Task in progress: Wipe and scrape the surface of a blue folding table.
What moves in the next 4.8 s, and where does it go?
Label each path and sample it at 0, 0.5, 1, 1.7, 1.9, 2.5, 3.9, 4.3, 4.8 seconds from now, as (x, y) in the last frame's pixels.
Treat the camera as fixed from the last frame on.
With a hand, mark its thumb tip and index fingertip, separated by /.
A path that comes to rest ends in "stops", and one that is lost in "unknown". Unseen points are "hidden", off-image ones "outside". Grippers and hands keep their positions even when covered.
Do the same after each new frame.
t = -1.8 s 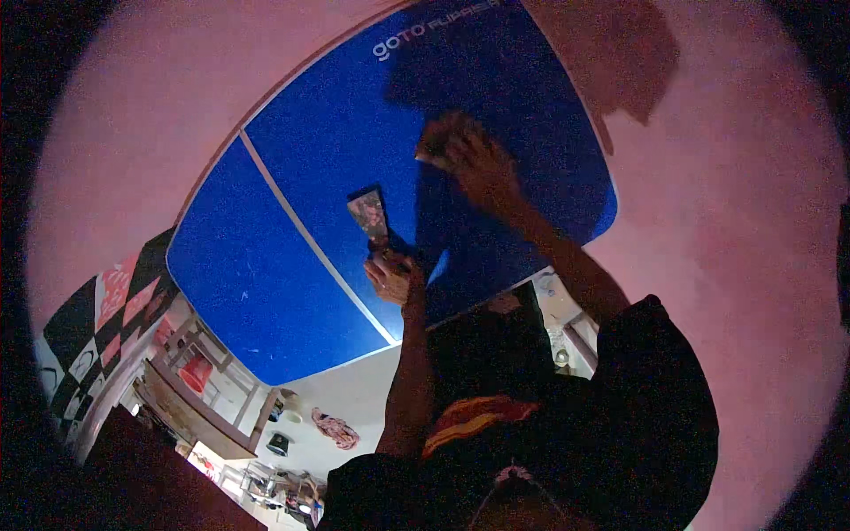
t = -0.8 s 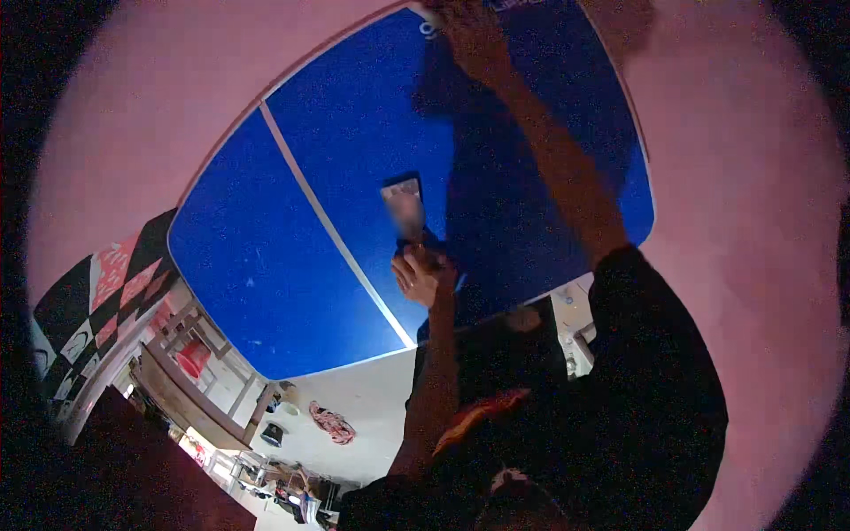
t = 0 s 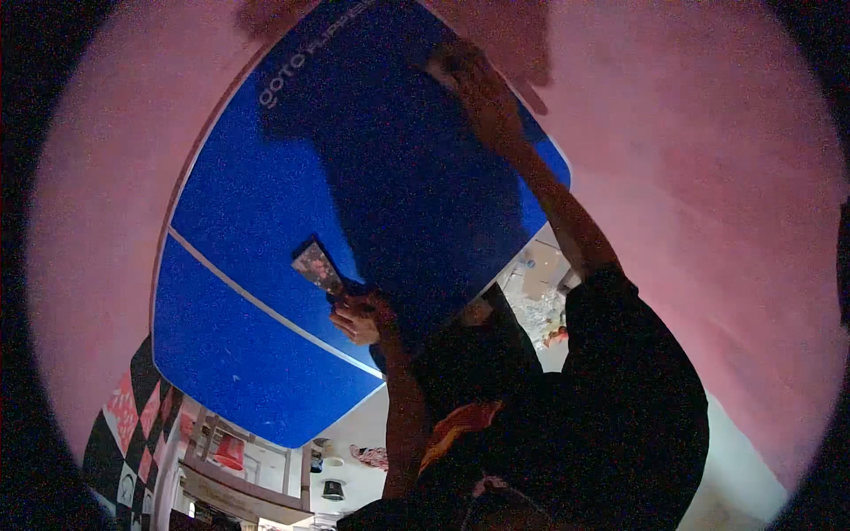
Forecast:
metal paint scraper: (321, 272) (315, 273) (309, 277) (362, 223) (432, 165) (439, 156) (479, 175) (476, 159) (401, 205)
dirty wiping cloth: (454, 64) (465, 96) (475, 130) (494, 150) (503, 144) (506, 144) (531, 187) (529, 188) (399, 67)
left hand: (348, 295)/(343, 304) (348, 298)/(339, 305) (345, 298)/(331, 307) (382, 261)/(368, 262) (436, 202)/(425, 192) (444, 183)/(434, 180) (484, 198)/(471, 190) (483, 197)/(471, 187) (416, 243)/(399, 238)
right hand: (469, 92)/(453, 70) (481, 123)/(476, 104) (488, 153)/(478, 123) (510, 174)/(507, 151) (514, 165)/(515, 143) (513, 167)/(513, 143) (538, 217)/(539, 190) (535, 220)/(532, 194) (420, 93)/(406, 71)

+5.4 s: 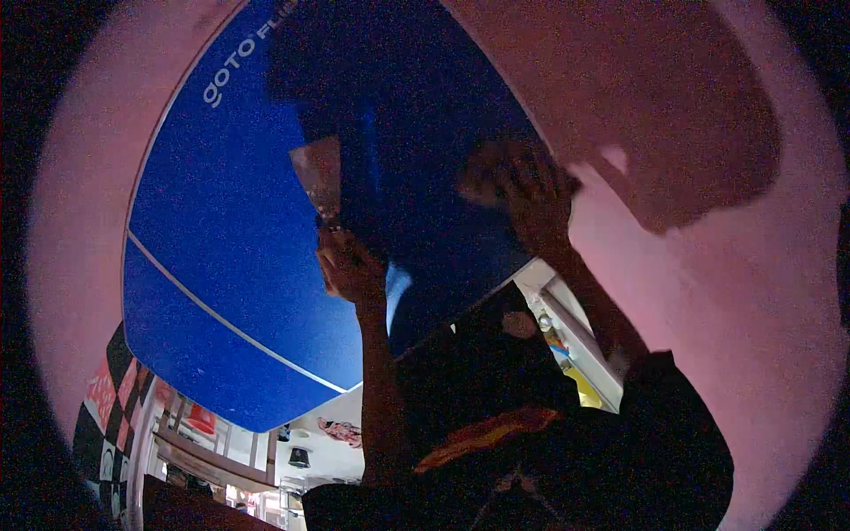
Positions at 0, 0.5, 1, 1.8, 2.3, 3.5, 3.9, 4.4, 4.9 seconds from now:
metal paint scraper: (323, 187) (316, 186) (331, 185) (334, 184) (335, 180) (352, 175) (359, 167) (256, 135) (216, 100)
dirty wiping cloth: (502, 173) outside (437, 112) outside outside (191, 88) outside outside outside
left hand: (347, 233)/(322, 225) (341, 227)/(322, 223) (348, 226)/(332, 222) (357, 228)/(335, 224) (359, 228)/(336, 222) (359, 225)/(343, 226) (369, 219)/(357, 217) (268, 188)/(269, 187) (209, 136)/(203, 140)
right hand: (508, 193)/(496, 166) (372, 46)/(346, 31) (432, 156)/(407, 122) outside outside (193, 123)/(182, 115) outside outside outside

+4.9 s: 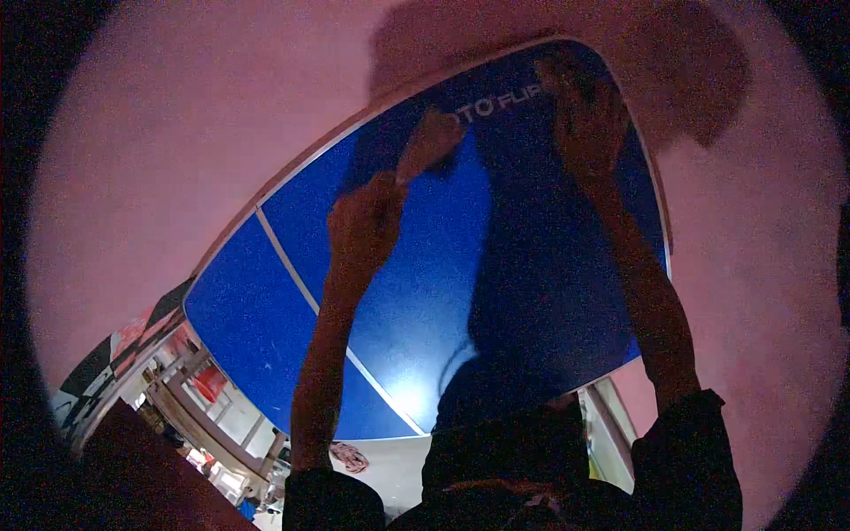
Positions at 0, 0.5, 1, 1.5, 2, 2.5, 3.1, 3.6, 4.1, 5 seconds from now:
metal paint scraper: (425, 149) (456, 114) (399, 141) (421, 111) (419, 115) (386, 211) (319, 299) (311, 298) (385, 388) (339, 282)
dirty wiping cloth: (563, 74) (568, 73) (562, 78) (562, 74) (563, 74) (518, 84) (519, 82) (328, 249) (620, 292) (552, 245)
left hand: (408, 180)/(397, 179) (417, 149)/(410, 144) (377, 157)/(369, 153) (380, 128)/(376, 113) (388, 129)/(383, 120) (378, 265)/(374, 256) (348, 333)/(330, 328) (336, 327)/(330, 325) (411, 401)/(405, 401) (329, 310)/(326, 312)
right hand: (557, 98)/(554, 68) (562, 96)/(551, 69) (567, 99)/(563, 68) (558, 103)/(552, 71) (559, 98)/(550, 69) (500, 97)/(502, 62) (506, 92)/(500, 63) (342, 267)/(317, 248) (609, 305)/(607, 286) (515, 279)/(537, 240)

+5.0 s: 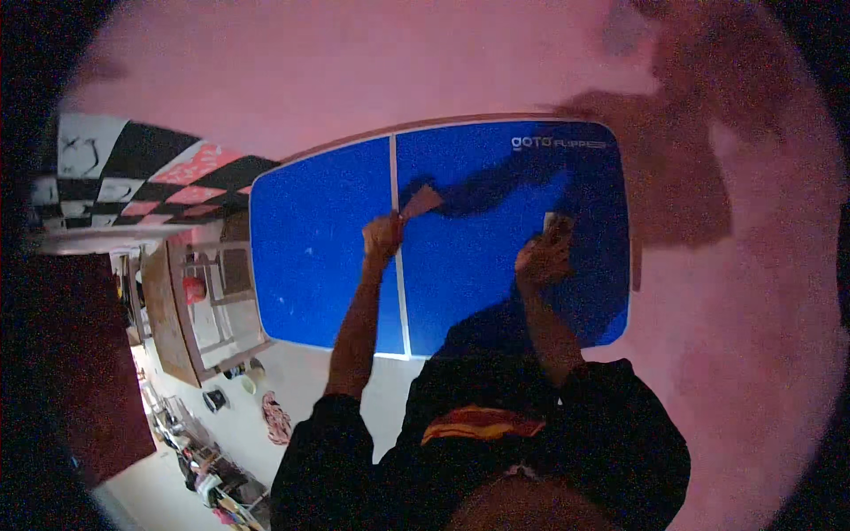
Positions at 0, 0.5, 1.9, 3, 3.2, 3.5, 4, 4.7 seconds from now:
metal paint scraper: (417, 206) (432, 141) (353, 281) (404, 371) (410, 378) (410, 397) (398, 403) (438, 454)
dirty wiping cloth: (558, 231) (560, 235) (430, 253) (584, 338) (543, 409) (509, 465) (523, 473) (534, 388)
left hand: (400, 220)/(394, 223) (415, 146)/(414, 144) (347, 307)/(348, 312) (390, 387)/(390, 382) (390, 385)/(389, 378) (399, 404)/(396, 407) (390, 411)/(380, 411) (432, 467)/(427, 468)
right hand: (530, 244)/(549, 228) (547, 245)/(567, 230) (430, 262)/(415, 252) (573, 339)/(584, 331) (553, 396)/(563, 388) (531, 474)/(529, 456) (531, 469)/(536, 460) (523, 382)/(528, 383)

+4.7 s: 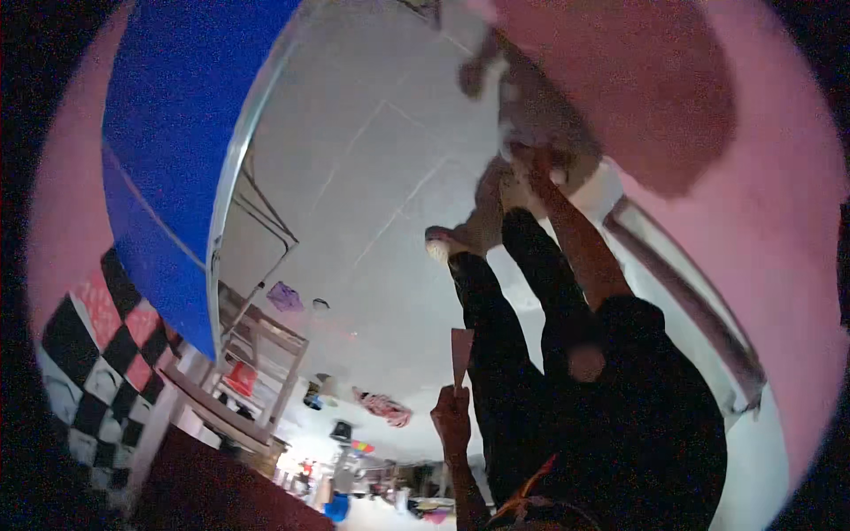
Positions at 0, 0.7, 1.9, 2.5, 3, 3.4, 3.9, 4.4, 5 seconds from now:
metal paint scraper: (460, 361) (424, 367) (280, 379) (262, 392) (267, 386) (263, 382) (260, 381) (272, 379) (274, 369)
dirty wiping cloth: (545, 162) (550, 251) (202, 323) (213, 307) (210, 312) (215, 300) (215, 301) (212, 303) (205, 300)
clear plastic water bottle: (511, 143) (473, 279) (239, 365) (232, 366) (233, 363) (235, 355) (233, 354) (240, 354) (239, 344)
left hand: (461, 387)/(458, 391) (431, 378)/(444, 381) (286, 375)/(290, 363) (263, 391)/(281, 384) (270, 386)/(283, 379) (270, 384)/(282, 378) (267, 384)/(277, 377) (276, 380)/(290, 370) (281, 373)/(289, 361)
right hand: (520, 165)/(530, 162) (510, 284)/(521, 258) (185, 338)/(195, 320) (194, 317)/(206, 307) (192, 319)/(202, 311) (193, 308)/(204, 303) (192, 307)/(204, 305) (194, 318)/(206, 307) (187, 313)/(198, 300)

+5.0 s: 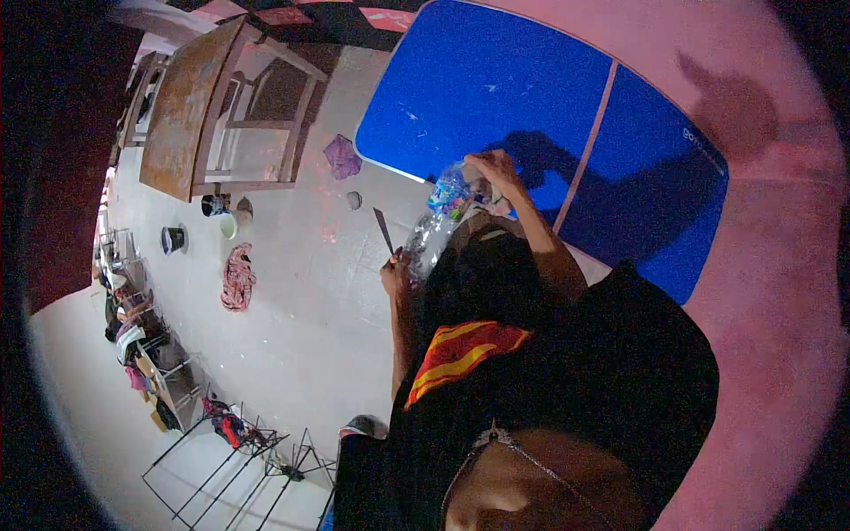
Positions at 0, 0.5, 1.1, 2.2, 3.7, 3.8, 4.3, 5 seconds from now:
metal paint scraper: (384, 232) (437, 211) (437, 260) (400, 255) (369, 145) stops
dirty wiping cloth: (495, 195) (590, 223) (702, 203) (555, 128) (508, 80) (517, 102) (518, 87) (506, 135)
clear plastic water bottle: (440, 216) (550, 188) (663, 179) (678, 201) stops
left hand: (397, 249)/(399, 247) (454, 230)/(460, 226) (464, 274)/(467, 266) (433, 259)/(435, 255) (378, 166)/(364, 156) stops
right hand: (467, 158)/(478, 171) (573, 189)/(591, 192) (696, 162)/(704, 165) (551, 144)/(551, 118) (507, 87)/(504, 69) (510, 107)/(511, 89) (509, 95)/(506, 77) (494, 141)/(487, 125)

